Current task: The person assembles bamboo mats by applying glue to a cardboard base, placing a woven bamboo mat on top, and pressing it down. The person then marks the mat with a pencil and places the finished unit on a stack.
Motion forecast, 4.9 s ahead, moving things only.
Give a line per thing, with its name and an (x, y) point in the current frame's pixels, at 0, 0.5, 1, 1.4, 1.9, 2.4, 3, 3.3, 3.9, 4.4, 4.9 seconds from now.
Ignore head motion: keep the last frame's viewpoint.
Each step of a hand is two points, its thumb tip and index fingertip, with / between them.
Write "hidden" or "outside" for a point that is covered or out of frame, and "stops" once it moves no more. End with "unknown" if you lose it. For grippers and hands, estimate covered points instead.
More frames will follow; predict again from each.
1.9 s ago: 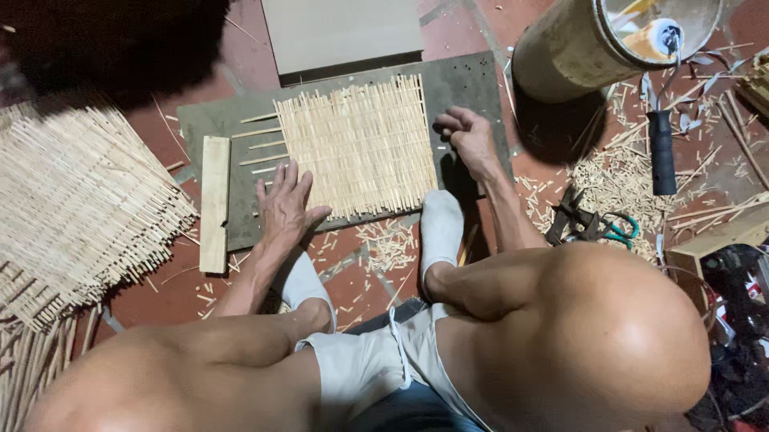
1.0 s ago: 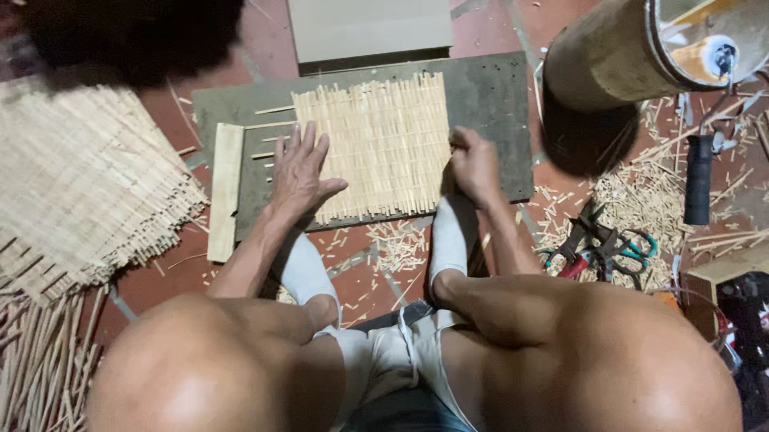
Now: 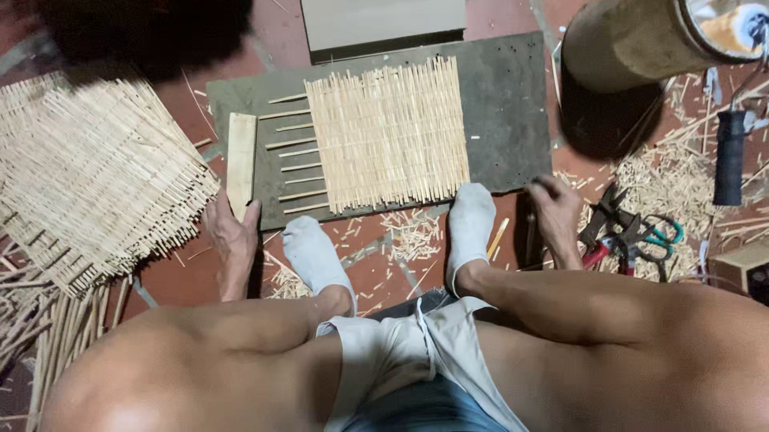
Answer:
flat pale bamboo slat: (240, 174) (372, 155) (391, 151) (389, 153) (396, 154) stops
yellow pencil-like tool with a white end: hidden (529, 234) (535, 232) (539, 176) (524, 110) (487, 84) (464, 82) (467, 81) (443, 86) (443, 76) (418, 88)
left hand: (257, 207)/(220, 186) (345, 179)/(342, 146) (378, 177)/(377, 140) (411, 171)/(416, 140) (415, 173)/(421, 144) (417, 176)/(422, 148) (419, 174)/(423, 146) (419, 172)/(423, 145) (423, 169)/(427, 141) (424, 167)/(428, 139) (428, 164)/(425, 150)
right hand: (531, 186)/(537, 174) (534, 240)/(537, 232) (528, 242)/(535, 230) (534, 173)/(539, 167) (506, 110)/(499, 106) (465, 82)/(463, 86) (442, 78)/(440, 84) (443, 78)/(443, 86) (420, 81)/(419, 85) (423, 74)/(422, 79) (400, 84)/(399, 87)

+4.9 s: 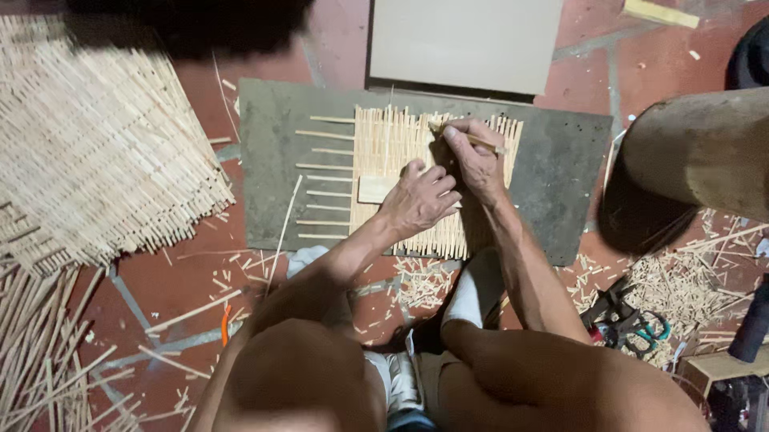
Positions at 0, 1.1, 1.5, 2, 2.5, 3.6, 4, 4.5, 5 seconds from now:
yellow pencil-like tool with a white end: (469, 138) (438, 125) (439, 123) (557, 205) (517, 255) (489, 248) (474, 247) (476, 242) (439, 240)
left hand: (454, 211)/(454, 196) (452, 203)/(443, 208) (455, 200)/(444, 205) (452, 209)/(465, 193) (444, 216)/(456, 196) (441, 204)/(455, 195) (444, 204)/(457, 196) (435, 189)/(460, 184) (438, 177)/(455, 165)
right hand: (452, 130)/(448, 129) (417, 119)/(414, 118) (423, 116)/(420, 118) (539, 191)/(532, 194) (495, 252)/(492, 256) (470, 245)/(467, 249) (454, 244)/(451, 249) (453, 238)/(450, 243) (421, 239)/(420, 241)

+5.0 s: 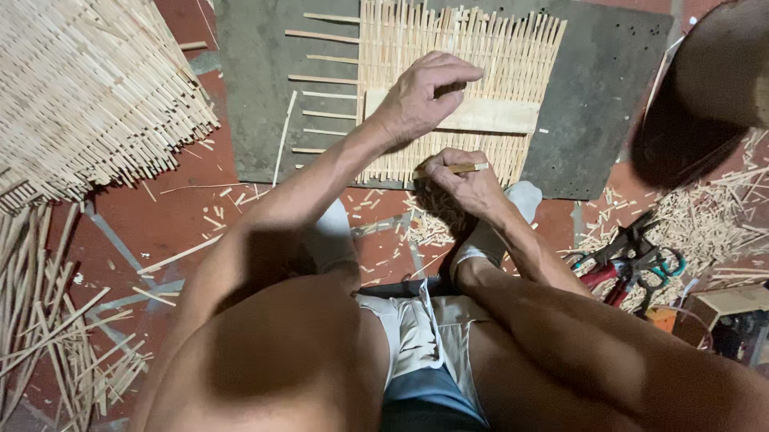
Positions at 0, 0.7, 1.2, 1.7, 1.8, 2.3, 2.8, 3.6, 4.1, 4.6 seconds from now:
yellow pencil-like tool with a white end: (452, 170) (421, 168) (431, 167) (407, 169) (407, 167) (475, 176) (455, 179) (491, 187) (493, 181) (518, 191)
left hand: (456, 93)/(477, 78) (461, 93)/(479, 76) (461, 97)/(478, 79) (458, 99)/(475, 80) (457, 97)/(475, 81) (455, 113)/(472, 92) (451, 118)/(467, 100) (450, 123)/(461, 108) (448, 122)/(460, 110) (453, 139)/(469, 115)
right hand: (432, 169)/(430, 172) (403, 168)/(399, 173) (408, 167)/(406, 174) (387, 162)/(381, 169) (384, 164)/(378, 170) (454, 171)/(451, 176) (437, 175)/(432, 178) (473, 180)/(467, 184) (476, 176)/(470, 180) (497, 186)/(493, 190)

